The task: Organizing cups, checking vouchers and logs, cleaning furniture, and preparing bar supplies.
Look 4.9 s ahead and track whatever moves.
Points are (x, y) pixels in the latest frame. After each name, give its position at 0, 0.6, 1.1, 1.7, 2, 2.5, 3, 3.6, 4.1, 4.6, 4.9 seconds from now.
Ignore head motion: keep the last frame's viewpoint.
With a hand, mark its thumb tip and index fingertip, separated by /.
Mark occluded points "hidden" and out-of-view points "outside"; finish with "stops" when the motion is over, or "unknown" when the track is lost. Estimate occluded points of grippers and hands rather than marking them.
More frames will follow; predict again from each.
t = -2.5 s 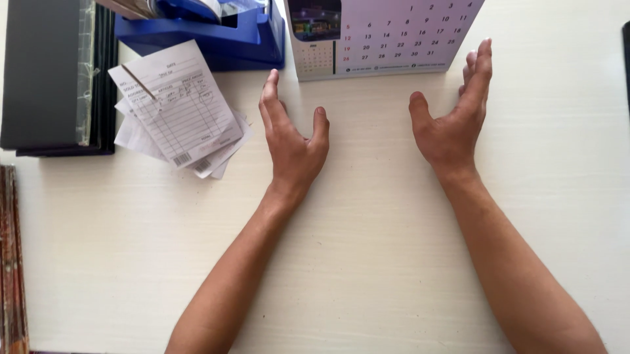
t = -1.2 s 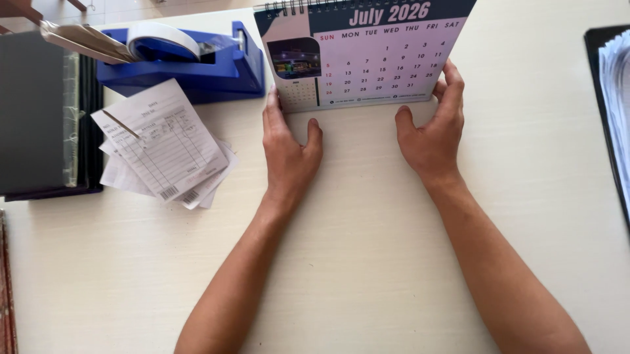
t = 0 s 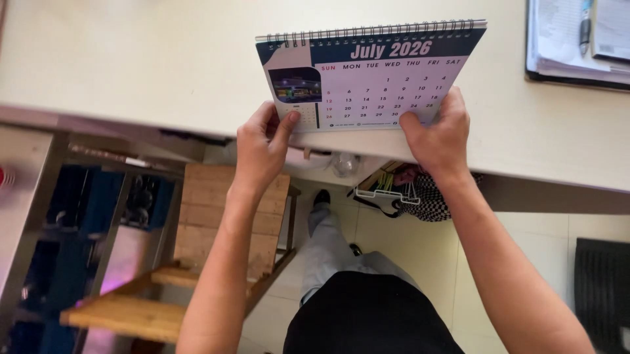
spiral-bound desk calendar: (366, 81) (316, 120) (180, 148) (6, 163) outside outside outside (55, 20) (71, 18) (66, 11) (46, 14)
pale gray-lilac cleaning cloth: hidden (29, 86) (29, 86) (29, 86) (29, 86) (29, 86) (29, 86) (29, 86) (29, 86) outside outside
left hand: (295, 112)/(290, 113) (256, 152)/(253, 139) (68, 158)/(131, 155) outside outside outside outside (17, 26)/(45, 40) (38, 18)/(54, 30) (51, 69)/(51, 65) (18, 27)/(6, 19)
right hand: (409, 111)/(420, 91) (368, 133)/(364, 117) (240, 148)/(233, 138) (22, 133)/(63, 103) outside/(2, 114) (2, 26)/(23, 34) outside (76, 28)/(92, 9) (92, 23)/(107, 8) (86, 17)/(103, 7) (76, 28)/(93, 14)

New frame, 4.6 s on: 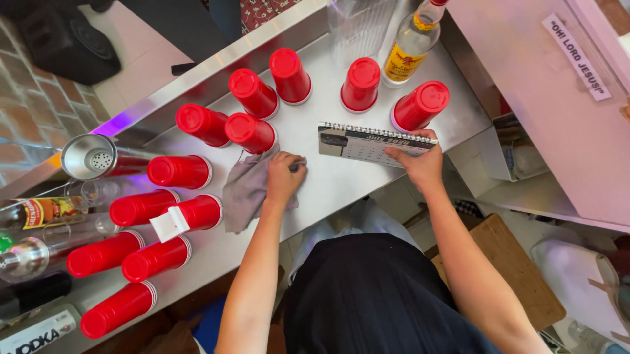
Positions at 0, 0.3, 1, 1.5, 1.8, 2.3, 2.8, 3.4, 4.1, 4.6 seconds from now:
spiral-bound desk calendar: (374, 145) (348, 140) (344, 138) (339, 140) stops
pale gray-lilac cleaning cloth: (248, 187) (246, 188) (238, 194) (242, 206) (299, 225) (411, 329) outside outside outside outside
light wooden chair: (512, 270) (512, 270) (512, 270) (512, 270) (512, 270) (512, 270) (473, 294) (474, 304) (451, 301) (436, 308)
left hand: (302, 166)/(302, 160) (309, 143)/(295, 125) (294, 184)/(277, 159) (286, 191)/(290, 181) (311, 199)/(319, 200) (402, 291)/(420, 276) outside outside (400, 310)/(397, 318) (377, 298)/(368, 301)
right hand: (388, 149)/(409, 135) (365, 151)/(387, 134) (367, 161)/(385, 139) (362, 192)/(377, 182) (323, 223)/(325, 206) (432, 296)/(441, 293) outside outside outside outside

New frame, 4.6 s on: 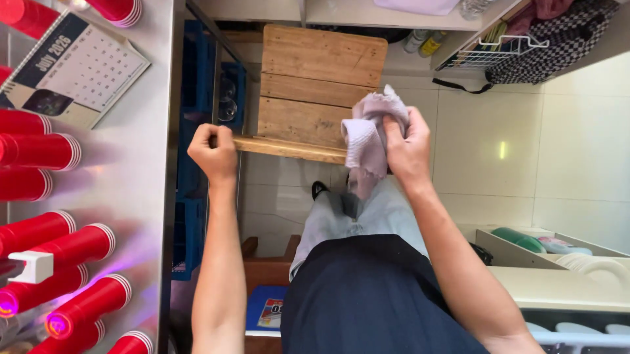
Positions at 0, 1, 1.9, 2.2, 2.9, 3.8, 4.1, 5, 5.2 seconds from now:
pale gray-lilac cleaning cloth: (370, 138) (384, 2) (305, 53) (303, 36) (313, 53) (304, 93) (295, 127) (277, 183) (292, 185)
light wooden chair: (315, 98) (319, 95) (319, 95) (319, 95) (311, 104) (306, 149) (300, 179) (288, 194) (288, 194)
left hand: (221, 127)/(223, 138) (401, 43)/(359, 19) (316, 96)/(296, 80) (302, 104)/(290, 115) (296, 124)/(284, 144) (293, 163)/(287, 194) (283, 191)/(278, 215) (295, 199)/(269, 194) (303, 197)/(282, 193)
right hand: (389, 117)/(389, 119) (396, 11)/outside (320, 45)/(307, 42) (306, 23)/(298, 29) (309, 34)/(305, 35) (301, 76)/(299, 81) (293, 114)/(289, 114) (299, 173)/(288, 179) (303, 175)/(290, 183)

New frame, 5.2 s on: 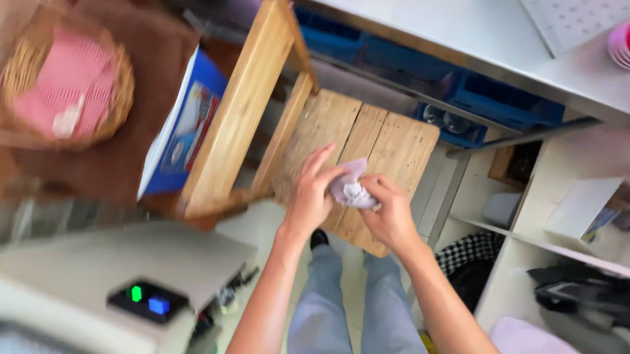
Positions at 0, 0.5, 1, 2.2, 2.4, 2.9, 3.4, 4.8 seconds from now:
pale gray-lilac cleaning cloth: (352, 185) (387, 223) outside outside outside outside outside outside
left hand: (332, 191)/(347, 169) (318, 270)/(334, 253) outside outside outside outside outside outside
right hand: (362, 202)/(357, 184) (418, 238)/(407, 229) outside outside outside outside outside outside

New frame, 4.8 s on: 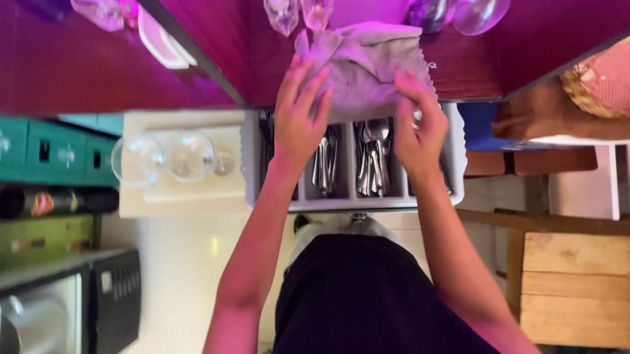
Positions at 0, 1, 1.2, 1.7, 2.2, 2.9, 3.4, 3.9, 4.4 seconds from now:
pale gray-lilac cleaning cloth: (366, 71) (342, 93) stops
left hand: (334, 91)/(327, 70) (282, 163)/(273, 147) (219, 174)/(206, 154) (105, 168)/(85, 146) (71, 150)/(16, 124) (8, 25)/outside outside outside outside/(26, 17)
right hand: (393, 105)/(397, 79) (323, 163)/(314, 150) (244, 182)/(226, 156) (121, 175)/(96, 141) (103, 137)/(71, 89) (24, 15)/outside outside outside outside

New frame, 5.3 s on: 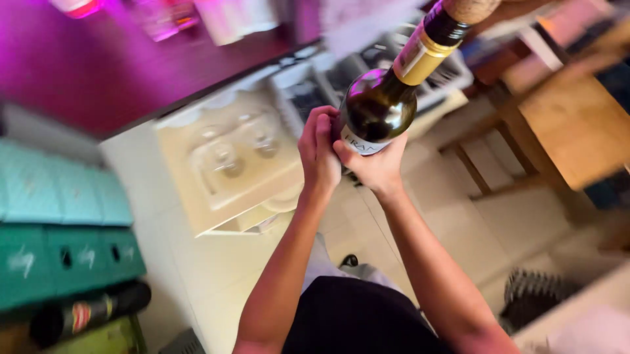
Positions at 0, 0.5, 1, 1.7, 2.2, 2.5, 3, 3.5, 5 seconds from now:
corked Franzia wine bottle: (382, 103) (563, 160) outside outside outside outside outside outside outside
left hand: (319, 113)/(334, 112) (470, 141)/(490, 159) (543, 155)/(533, 170) outside outside outside outside outside outside
right hand: (339, 141)/(356, 111) (515, 160)/(537, 147) outside outside outside outside outside outside outside

